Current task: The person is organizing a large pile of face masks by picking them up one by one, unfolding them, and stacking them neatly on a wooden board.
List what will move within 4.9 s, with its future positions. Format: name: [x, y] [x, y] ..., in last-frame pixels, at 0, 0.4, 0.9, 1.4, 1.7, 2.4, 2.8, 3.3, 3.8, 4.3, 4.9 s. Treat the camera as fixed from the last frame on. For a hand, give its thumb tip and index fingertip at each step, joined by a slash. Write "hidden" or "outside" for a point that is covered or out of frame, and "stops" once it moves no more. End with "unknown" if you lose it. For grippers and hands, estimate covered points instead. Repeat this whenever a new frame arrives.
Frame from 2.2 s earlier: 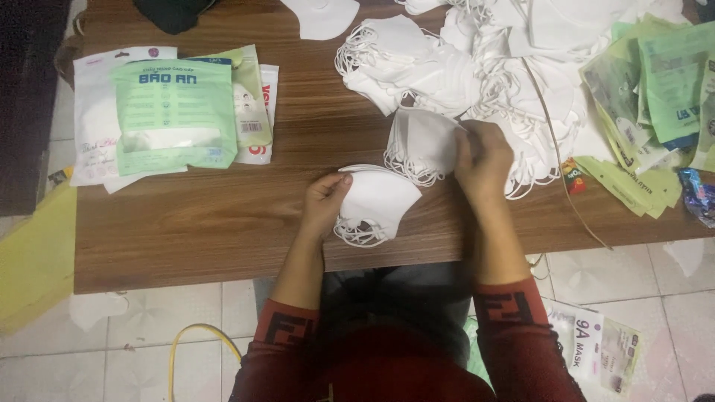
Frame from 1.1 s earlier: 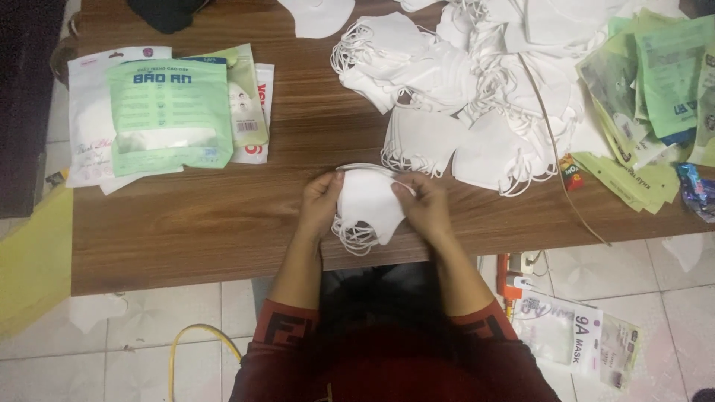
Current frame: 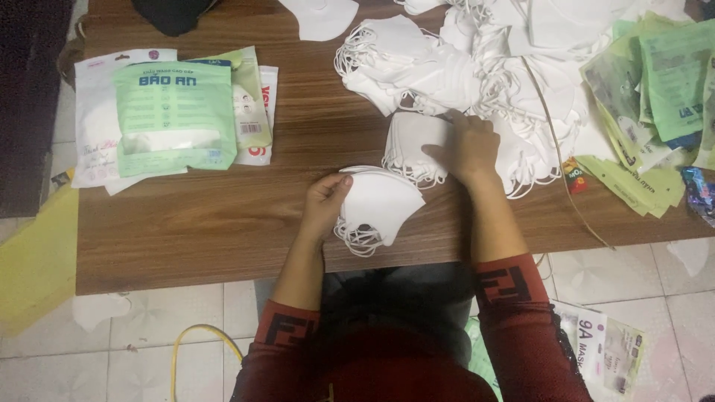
small stack of white face masks: [418, 145] [418, 145] [418, 145] [418, 145] [418, 145] [418, 145] [418, 145] [406, 155] [470, 142] [471, 136] [471, 136]
white face mask: [421, 140] [421, 140] [421, 142] [440, 143] [412, 200] [386, 207] hidden hidden hidden hidden hidden
white face mask: hidden hidden hidden hidden hidden hidden hidden hidden [477, 136] [493, 141] [375, 201]
right hand: [429, 151]/[450, 116] [428, 152]/[449, 126] [433, 148]/[451, 126] [467, 140]/[477, 135] [432, 175]/[442, 164] [424, 162]/[432, 154] [425, 158]/[445, 125] [416, 159]/[431, 142] [483, 148]/[512, 127] [489, 152]/[519, 142] [380, 209]/[391, 191]

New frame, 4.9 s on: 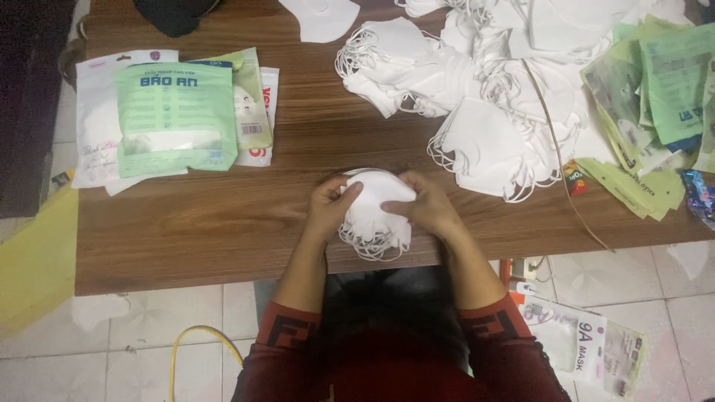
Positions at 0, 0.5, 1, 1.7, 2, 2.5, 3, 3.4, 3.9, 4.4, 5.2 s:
stack of white face masks: [375, 212] [384, 207] [395, 167] [395, 157] stops
stack of white face masks: hidden hidden hidden hidden hidden hidden hidden [392, 224] [389, 225] [389, 225] [376, 227]
white face mask: [378, 201] [387, 199] [396, 159] [374, 200] [388, 230] [393, 221] [392, 220] hidden hidden hidden hidden
white face mask: hidden hidden hidden hidden [475, 134] [474, 137] [466, 175] [395, 221] [392, 222] [392, 222] hidden
white face mask: hidden hidden hidden hidden hidden hidden hidden hidden [476, 136] [473, 136] [414, 210]
left hand: [358, 188]/[357, 185] [358, 181]/[359, 180] [367, 139]/[366, 137] [343, 190]/[343, 180] [363, 215]/[367, 206] [365, 204]/[372, 196] stops
right hand: [383, 209]/[393, 191] [474, 148]/[504, 124] [490, 141]/[508, 122] [503, 141]/[506, 130] [499, 146]/[509, 130] [504, 139]/[505, 140] [504, 165]/[501, 162] [419, 206]/[420, 199] [438, 184]/[438, 183] [478, 156]/[513, 129] [428, 204]/[436, 193]

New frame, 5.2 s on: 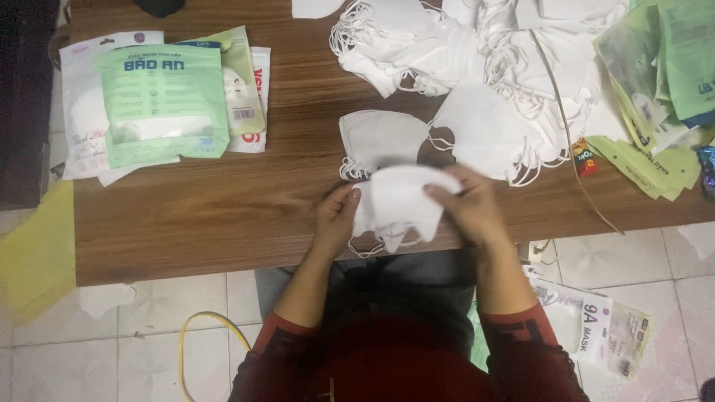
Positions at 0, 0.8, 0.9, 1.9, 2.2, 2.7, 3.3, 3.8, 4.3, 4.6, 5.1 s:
stack of white face masks: [371, 217] [360, 194] [340, 168] [349, 164] [346, 164] [358, 158] [340, 145] [344, 142] [348, 143] [352, 139] [354, 151]
white face mask: [408, 200] [363, 189] hidden hidden hidden hidden hidden hidden hidden hidden hidden
white face mask: hidden hidden [394, 140] [379, 149] [384, 158] [361, 152] hidden hidden hidden hidden hidden
white face mask: hidden hidden hidden hidden hidden hidden hidden [406, 117] [412, 117] [442, 103] [357, 145]
left hand: [353, 192]/[361, 186] [316, 175]/[323, 166] [307, 144]/[316, 136] [327, 133]/[331, 126] [328, 132]/[333, 124] [326, 132]/[336, 126] [305, 127]/[312, 117] [308, 125]/[313, 118] [311, 124]/[317, 117] [315, 124]/[321, 117] [322, 127]/[330, 120]
right hand: [424, 192]/[432, 181] [427, 153]/[444, 136] [389, 148]/[420, 110] [406, 136]/[416, 131] [416, 137]/[423, 131] [381, 134]/[387, 129] [391, 128]/[410, 98] [431, 116]/[442, 104] [434, 123]/[441, 111] [484, 92]/[495, 90] [379, 132]/[384, 124]

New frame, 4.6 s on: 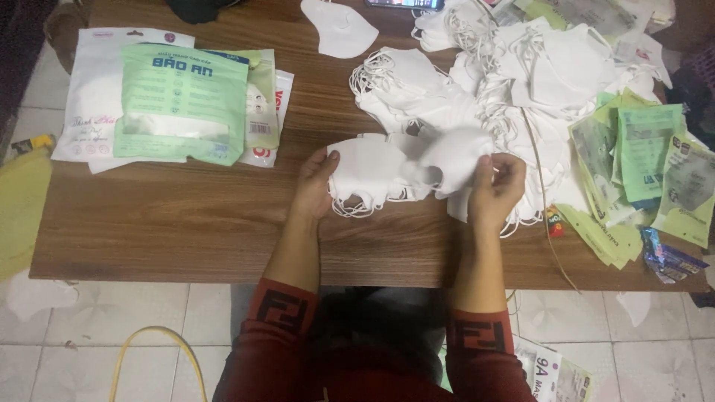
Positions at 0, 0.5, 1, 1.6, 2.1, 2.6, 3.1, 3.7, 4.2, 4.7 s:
white face mask: [454, 157] [369, 179] [369, 176] hidden hidden hidden hidden hidden hidden hidden
white face mask: hidden hidden hidden [413, 161] [451, 145] [368, 180] hidden hidden hidden hidden
white face mask: hidden hidden hidden hidden hidden hidden [417, 161] [442, 156] [381, 177] [370, 173]
left hand: [335, 153]/[339, 148] [340, 157]/[346, 152] [349, 163]/[347, 150] [335, 158]/[337, 145] [349, 161]/[349, 152] [349, 162]/[352, 162] [338, 157]/[338, 152] [343, 159]/[343, 150] [335, 152]/[348, 154] [339, 158]/[341, 157]
right hand: [487, 156]/[496, 156] [392, 171]/[398, 166] [391, 165]/[404, 153] [428, 170]/[447, 154] [487, 156]/[494, 159] [395, 173]/[399, 172] [419, 176]/[446, 155] [482, 156]/[488, 157] [407, 167]/[414, 164] [426, 159]/[434, 156]

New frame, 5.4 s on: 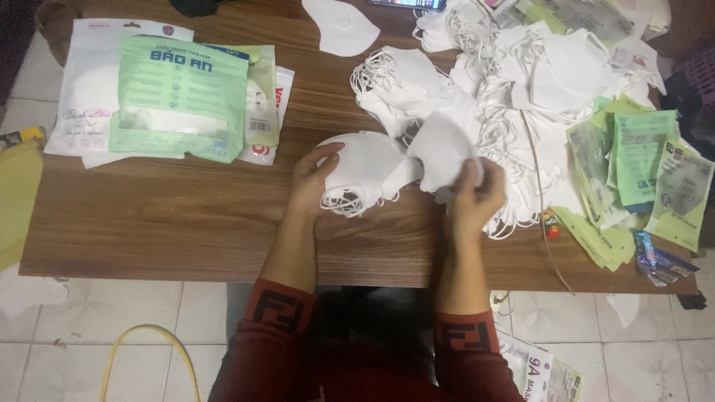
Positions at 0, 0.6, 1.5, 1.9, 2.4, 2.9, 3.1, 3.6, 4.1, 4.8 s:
stack of white face masks: [360, 172] [362, 183] [336, 164] [348, 166] [358, 179] [360, 192] [360, 187] [368, 189] [366, 180] [351, 171]
white face mask: [442, 151] [368, 177] hidden hidden hidden hidden hidden hidden hidden hidden
white face mask: hidden hidden [389, 160] [430, 148] [416, 173] [381, 172] [411, 167] [379, 181] [370, 174] hidden
left hand: [338, 156]/[339, 146] [343, 156]/[348, 157] [307, 149]/[318, 142] [322, 150]/[323, 144] [352, 161]/[353, 152] [348, 161]/[352, 161] [350, 166]/[350, 160] [347, 159]/[354, 158] [337, 155]/[338, 153] [329, 155]/[329, 145]
right hand: [470, 159]/[474, 159] [394, 170]/[398, 166] [402, 171]/[415, 160] [453, 159]/[467, 157] [447, 168]/[452, 164] [412, 169]/[413, 168] [453, 169]/[455, 166] [416, 171]/[418, 171] [426, 164]/[425, 165] [429, 159]/[432, 156]

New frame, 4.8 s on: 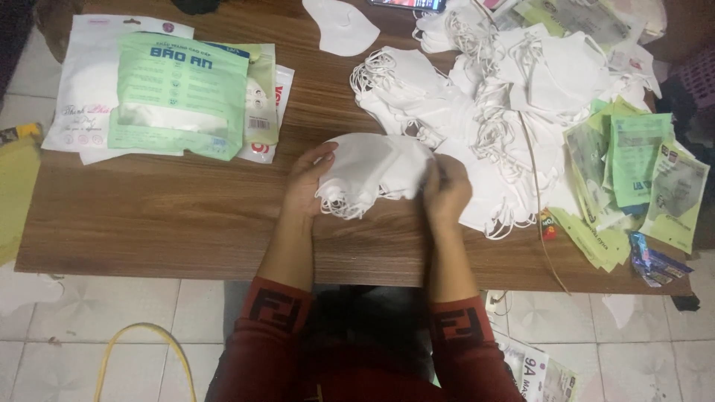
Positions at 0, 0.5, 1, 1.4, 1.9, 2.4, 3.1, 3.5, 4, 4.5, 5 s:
stack of white face masks: [353, 173] [354, 178] [349, 170] [336, 166] [359, 173] [363, 185] [333, 164] [353, 170] [370, 186] [380, 180] [391, 169]
white face mask: [408, 163] [412, 170] [352, 163] hidden hidden hidden hidden hidden hidden hidden hidden
white face mask: hidden hidden hidden [390, 163] [446, 153] [371, 178] hidden hidden hidden hidden hidden
white face mask: hidden hidden hidden hidden hidden hidden [385, 173] [433, 155] [390, 176] [383, 172] [394, 164]
left hand: [332, 157]/[332, 147] [341, 155]/[346, 150] [316, 150]/[319, 149] [305, 143]/[315, 140] [327, 151]/[331, 152] [340, 158]/[347, 161] [301, 148]/[314, 142] [319, 151]/[323, 153] [353, 165]/[345, 143] [364, 159]/[358, 156] [378, 144]/[375, 141]
right hand: [431, 161]/[433, 158] [453, 169]/[456, 168] [422, 161]/[424, 157] [399, 174]/[415, 162] [468, 159]/[485, 158] [389, 173]/[405, 166] [396, 171]/[413, 152] [444, 161]/[455, 157] [409, 176]/[416, 172] [399, 175]/[407, 169] [455, 180]/[478, 156]

